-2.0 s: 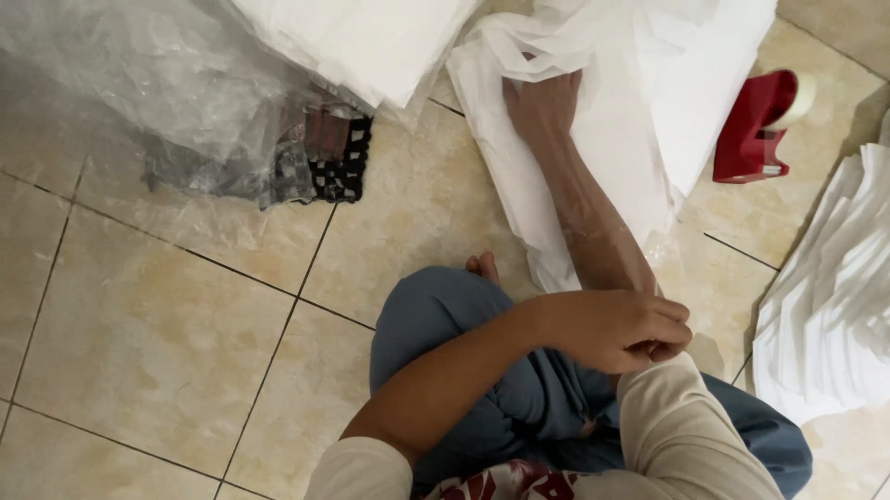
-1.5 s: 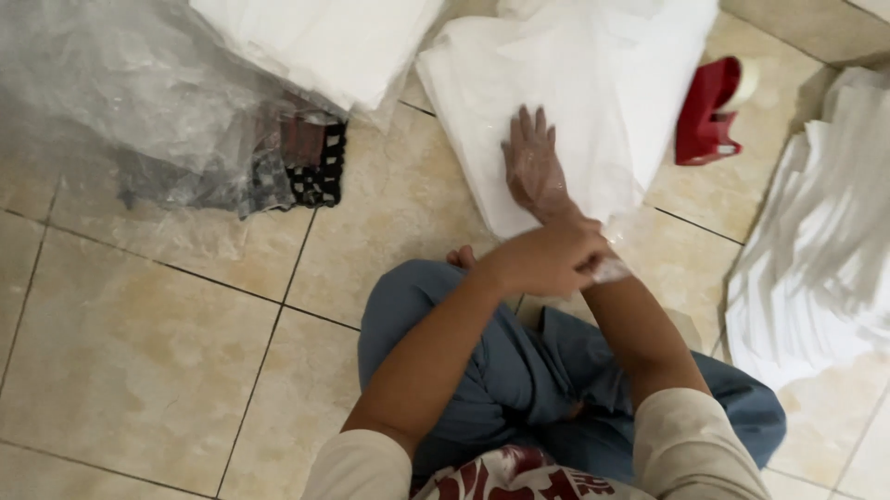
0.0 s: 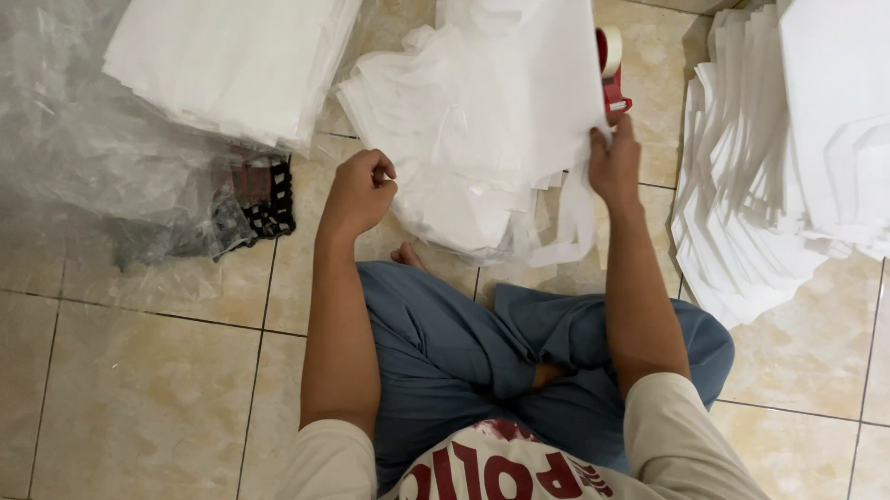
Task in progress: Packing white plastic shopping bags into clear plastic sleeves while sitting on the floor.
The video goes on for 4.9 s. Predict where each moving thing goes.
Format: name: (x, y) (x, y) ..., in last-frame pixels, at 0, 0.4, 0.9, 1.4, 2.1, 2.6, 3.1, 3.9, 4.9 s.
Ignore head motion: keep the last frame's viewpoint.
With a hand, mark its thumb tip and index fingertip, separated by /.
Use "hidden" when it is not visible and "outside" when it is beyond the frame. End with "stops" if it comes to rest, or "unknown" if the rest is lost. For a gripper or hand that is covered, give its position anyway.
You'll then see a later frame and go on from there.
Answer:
white shopping bag with handles: (542, 90) (602, 104) (512, 118) (485, 141) (549, 251) (564, 216) (556, 235) (631, 313) (523, 322)
left hand: (386, 188)/(393, 183) (430, 208)/(437, 208) (462, 144)/(458, 152) (448, 158)/(406, 120) (536, 253)/(547, 203) (498, 221)/(497, 182) (488, 209)/(484, 197) (490, 228)/(485, 223) (522, 248)/(520, 248)
right hand: (597, 132)/(607, 121) (688, 130)/(714, 93) (541, 190)/(537, 159) (534, 249)/(512, 229) (534, 215)/(574, 132) (608, 235)/(616, 173) (590, 235)/(609, 213) (676, 238)/(678, 203) (530, 234)/(525, 225)

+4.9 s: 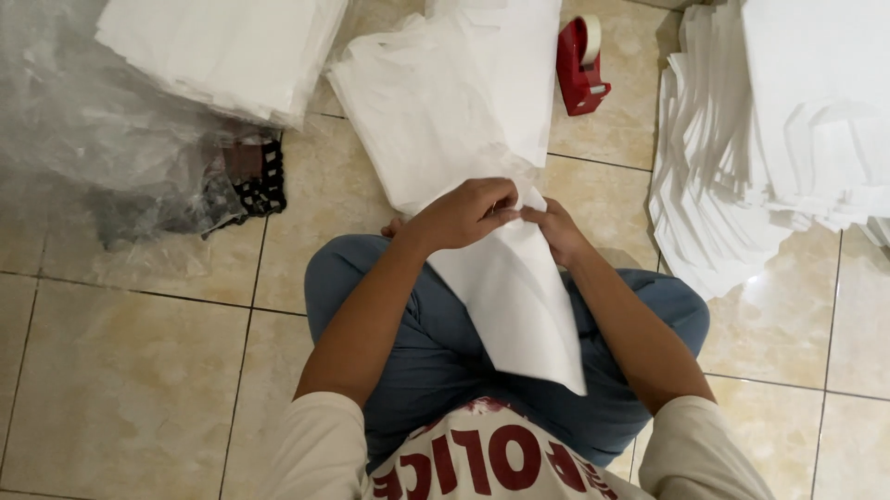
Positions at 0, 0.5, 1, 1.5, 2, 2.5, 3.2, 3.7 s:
clear plastic sleeve with white bags: (431, 125) (431, 127) (414, 128) (413, 125) (422, 123) (412, 122) stops
white shopping bag with handles: (512, 285) (503, 273) (500, 255) (516, 241) (489, 216) (491, 208) (482, 184) (461, 151)
left hand: (511, 211)/(509, 212) (511, 218)/(506, 216) (514, 216)/(509, 218) (513, 225)/(514, 225) (521, 213)/(523, 207) (523, 220)/(526, 221) (516, 215)/(520, 220) (524, 222)/(523, 231)
right hand: (517, 210)/(513, 202) (507, 210)/(518, 165) (482, 229)/(491, 202) (479, 248)/(486, 231) (416, 222)/(422, 194) (430, 189)/(433, 155) (412, 140)/(419, 112) (395, 140)/(397, 105)

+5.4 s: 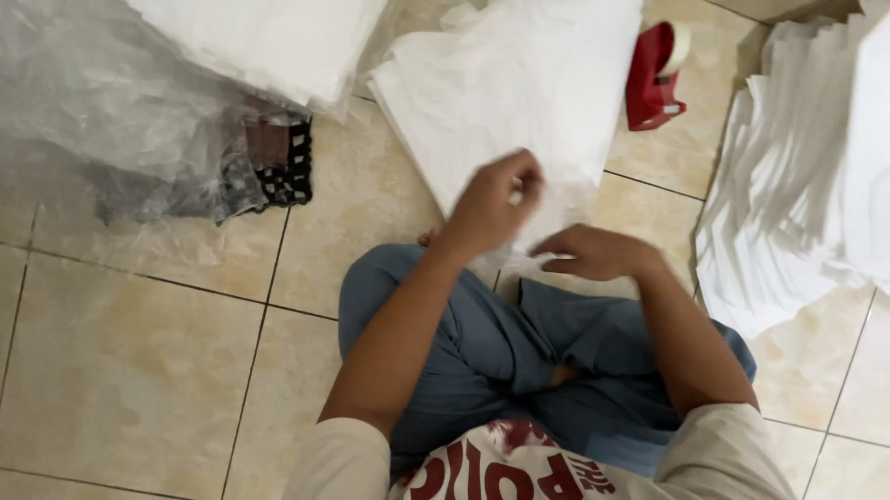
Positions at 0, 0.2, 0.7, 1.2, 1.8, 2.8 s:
clear plastic sleeve with white bags: (480, 139) (487, 148) (519, 153) (524, 153) (514, 155) (507, 127)
white shopping bag with handles: (581, 76) (581, 76) (590, 90) (606, 98) (735, 139) (661, 181)
left hand: (542, 194)/(541, 191) (509, 173)/(508, 170) (517, 175)/(514, 176) (516, 172)/(514, 172) (541, 182)/(539, 181) (549, 216)/(544, 144)
right hand: (546, 259)/(526, 252) (632, 208)/(620, 211) (581, 172)/(613, 152) (606, 159)/(622, 138) (798, 157)/(834, 135) (645, 277)/(630, 207)

